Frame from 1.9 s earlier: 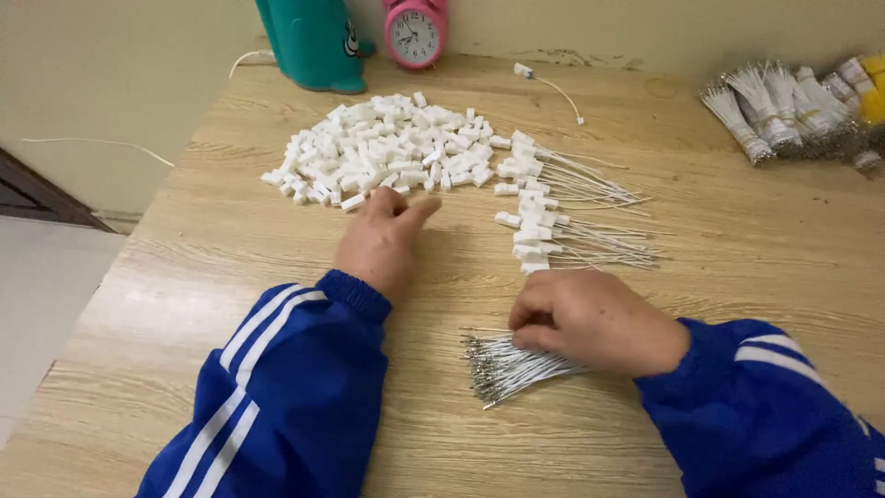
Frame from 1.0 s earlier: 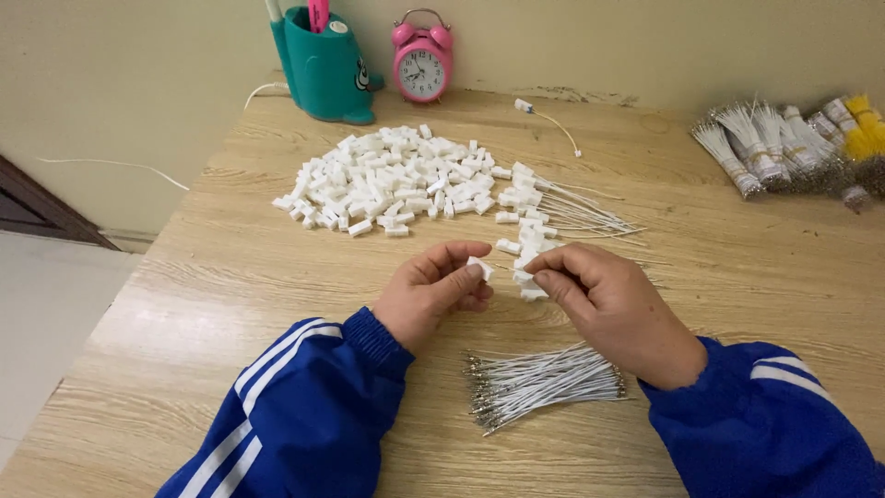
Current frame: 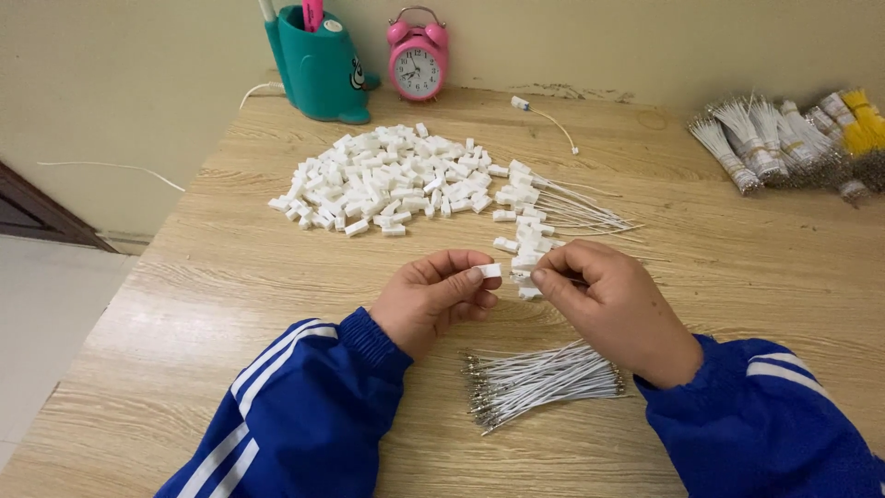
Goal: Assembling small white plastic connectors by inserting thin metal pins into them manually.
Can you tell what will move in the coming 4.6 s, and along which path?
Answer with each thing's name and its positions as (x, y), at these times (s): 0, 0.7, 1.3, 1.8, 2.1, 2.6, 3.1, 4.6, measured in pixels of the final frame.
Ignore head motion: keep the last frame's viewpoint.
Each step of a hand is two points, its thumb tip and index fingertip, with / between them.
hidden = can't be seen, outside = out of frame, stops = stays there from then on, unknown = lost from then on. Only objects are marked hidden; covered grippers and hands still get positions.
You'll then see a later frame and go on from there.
thin white wire with metal pin: (527, 273) (539, 281) (558, 272) (545, 282) (544, 283) (543, 286) (540, 286) hidden
bunch of wired white connectors: (534, 257) (534, 257) (534, 257) (534, 257) (534, 257) (534, 257) (534, 257) (551, 264)
left hand: (480, 273)/(488, 263) (483, 278)/(491, 270) (471, 267)/(478, 261) (478, 277)/(489, 270) (482, 278)/(492, 271) (488, 280)/(496, 275) (490, 282)/(498, 273) (409, 240)/(407, 235)
right hand: (539, 274)/(536, 278) (532, 279)/(538, 283) (545, 273)/(555, 275) (533, 278)/(539, 282) (529, 282)/(537, 285) (523, 284)/(529, 290) (523, 285)/(522, 287) (530, 315)/(535, 226)

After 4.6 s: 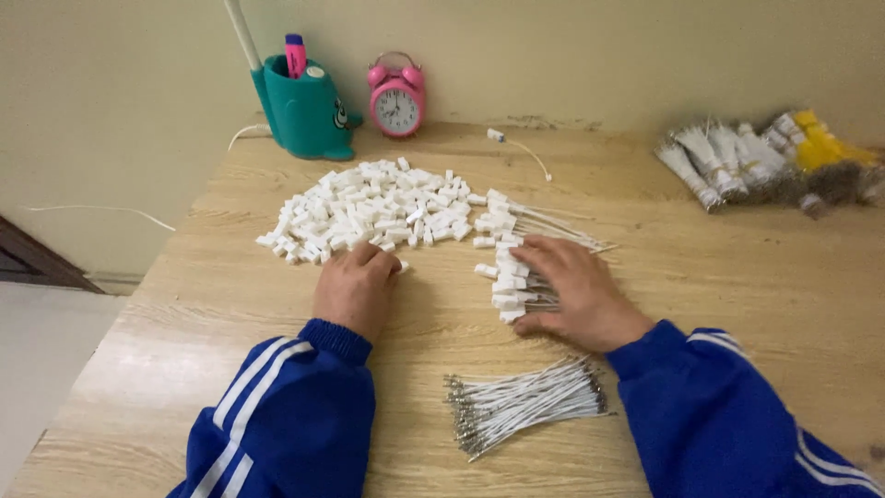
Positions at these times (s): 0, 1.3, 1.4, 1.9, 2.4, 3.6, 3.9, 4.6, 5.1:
thin white wire with metal pin: hidden hidden hidden (502, 283) (517, 276) (517, 275) (520, 275) (515, 272) (512, 269)
bunch of wired white connectors: (526, 288) (506, 249) stops
left hand: (394, 270)/(392, 265) (465, 279)/(466, 262) (464, 283)/(467, 263) (472, 284)/(477, 262) (476, 287)/(481, 265) (461, 265)/(477, 273) (459, 265)/(474, 273) (456, 262)/(471, 268) (451, 258)/(467, 267)
right hand: (511, 338)/(512, 251) (474, 375)/(486, 367) (471, 379)/(487, 369) (508, 288)/(508, 286) (511, 274)/(507, 269) (509, 271)/(500, 269) stops

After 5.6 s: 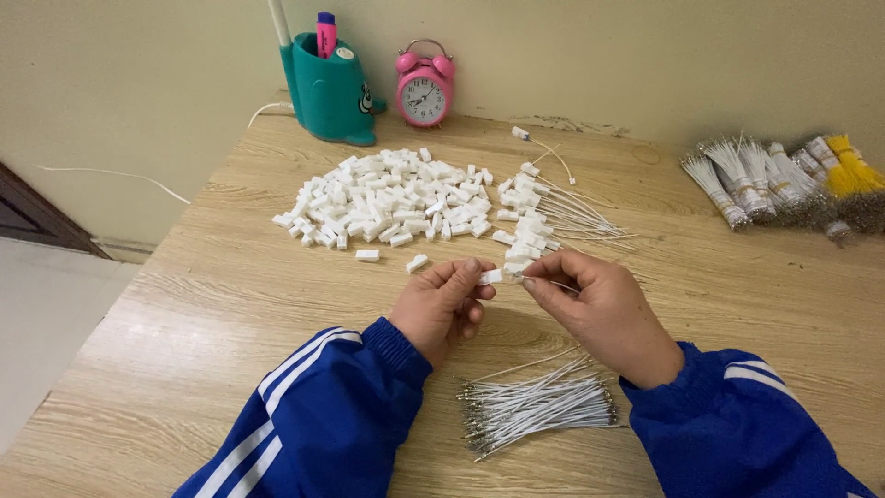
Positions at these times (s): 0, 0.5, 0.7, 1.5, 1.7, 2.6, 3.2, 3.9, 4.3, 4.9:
small white plastic connector: (491, 277) (493, 278) (493, 278) (494, 275) (494, 275) (496, 281) (498, 284) (503, 288) stops
thin white wire with metal pin: (545, 281) (537, 274) (536, 276) (537, 278) (537, 278) (547, 287) (541, 287) (549, 296) (546, 302) (546, 304)
left hand: (476, 258)/(489, 269) (477, 260)/(490, 269) (478, 259)/(491, 269) (479, 259)/(490, 264) (478, 261)/(491, 263) (483, 262)/(497, 270) (486, 265)/(494, 273) (491, 272)/(494, 280) stops
right hand: (535, 283)/(527, 272) (537, 270)/(526, 272) (538, 270)/(524, 270) (533, 278)/(525, 276) (533, 275)/(522, 274) (536, 282)/(528, 289) (537, 289)/(528, 290) (524, 289)/(524, 293) (522, 296)/(516, 298) (520, 294)/(515, 297)

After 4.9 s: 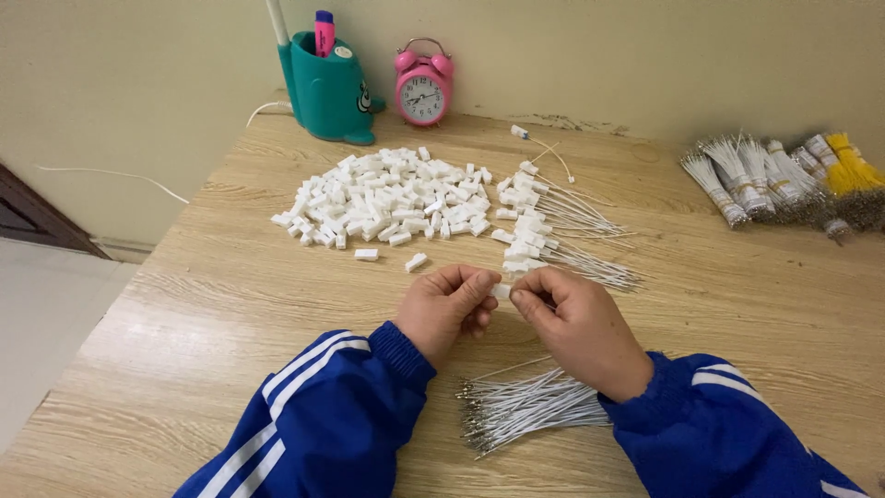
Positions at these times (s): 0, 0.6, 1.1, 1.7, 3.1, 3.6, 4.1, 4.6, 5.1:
small white plastic connector: (501, 290) (548, 252) hidden hidden hidden hidden hidden hidden hidden
thin white wire with metal pin: (545, 303) (582, 261) hidden hidden hidden hidden hidden hidden hidden
small white plastic connector: (365, 253) hidden hidden (456, 266) (468, 269) (479, 284) (489, 298) (494, 302) hidden
left hand: (490, 270)/(492, 284) (398, 226)/(397, 220) (373, 254)/(371, 242) (455, 267)/(465, 251) (462, 259)/(468, 248) (489, 284)/(493, 271) (490, 281)/(492, 276) (496, 284)/(498, 283) (489, 279)/(492, 278)
right hand: (519, 292)/(514, 296) (562, 256)/(562, 255) (556, 266)/(558, 262) (491, 375)/(501, 367) (524, 277)/(521, 273) (526, 280)/(523, 272) (518, 282)/(514, 272) (516, 285)/(514, 283) (517, 282)/(508, 283)

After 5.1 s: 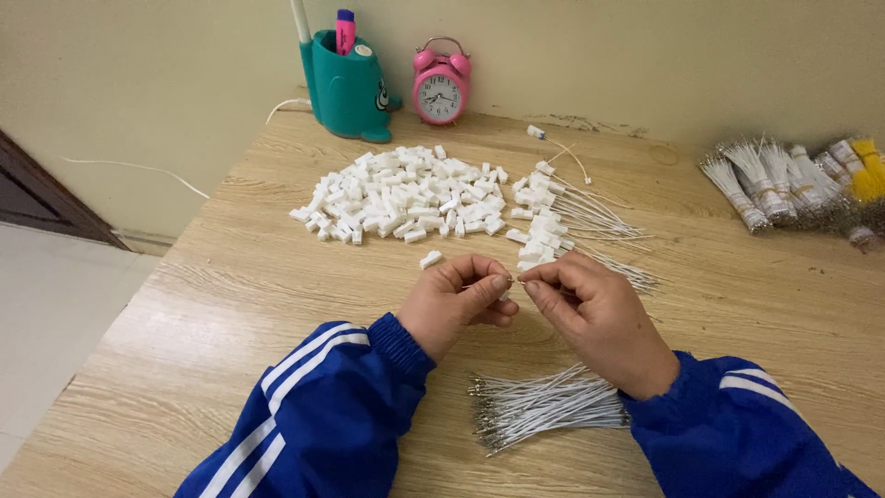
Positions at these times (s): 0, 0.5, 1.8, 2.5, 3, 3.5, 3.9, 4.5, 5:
small white plastic connector: hidden hidden (505, 279) (511, 286) (497, 289) (505, 289) (510, 291) (558, 250) (571, 254)
thin white wire with metal pin: (523, 281) (524, 280) (531, 279) (526, 288) (526, 291) (531, 289) (526, 291) (595, 259) (610, 263)
left hand: (504, 278)/(507, 277) (503, 280)/(508, 276) (501, 278)/(502, 264) (507, 285)/(505, 278) (488, 294)/(484, 285) (496, 289)/(502, 275) (504, 289)/(510, 278) (447, 251)/(445, 227) (437, 250)/(430, 234)
right hand: (533, 281)/(524, 281) (536, 284)/(526, 279) (540, 279)/(535, 276) (524, 288)/(525, 287) (525, 292)/(536, 291) (527, 288)/(533, 285) (528, 290)/(528, 290) (575, 256)/(577, 250) (592, 257)/(592, 250)

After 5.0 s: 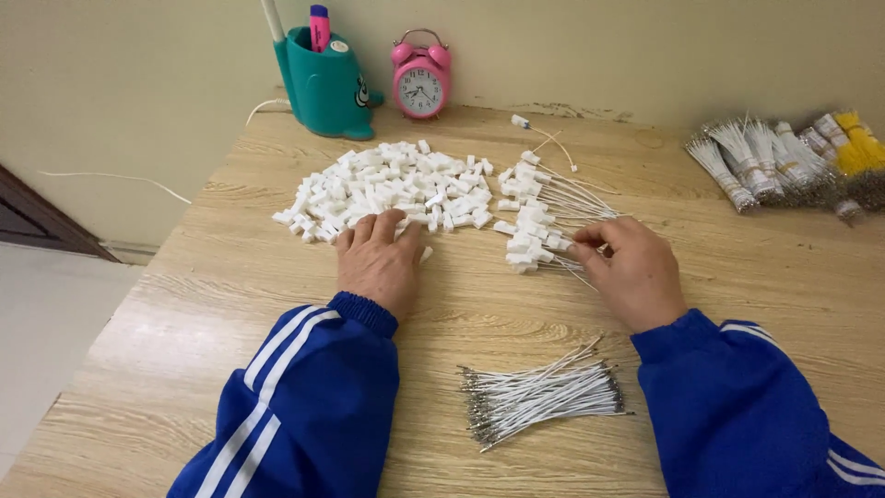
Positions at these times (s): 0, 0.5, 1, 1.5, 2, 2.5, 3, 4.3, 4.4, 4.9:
small white plastic connector: (425, 253) (444, 258) (466, 264) (489, 271) (492, 278) (492, 272) (482, 266) (487, 268) stops
thin white wire with metal pin: hidden hidden (509, 362) (528, 282) (529, 275) (538, 266) (529, 271) (541, 276) stops
left hand: (423, 247)/(416, 231) (428, 259)/(427, 247) (441, 255)/(448, 239) (489, 279)/(494, 258) (497, 284)/(500, 271) (488, 281)/(495, 258) (478, 267)/(490, 253) stops
right hand: (579, 246)/(579, 239) (510, 366)/(516, 362) (508, 359)/(515, 356) (536, 287)/(527, 282) (537, 278)/(530, 277) (545, 262)/(542, 264) (536, 265)/(535, 272) (531, 274)/(539, 278) stops

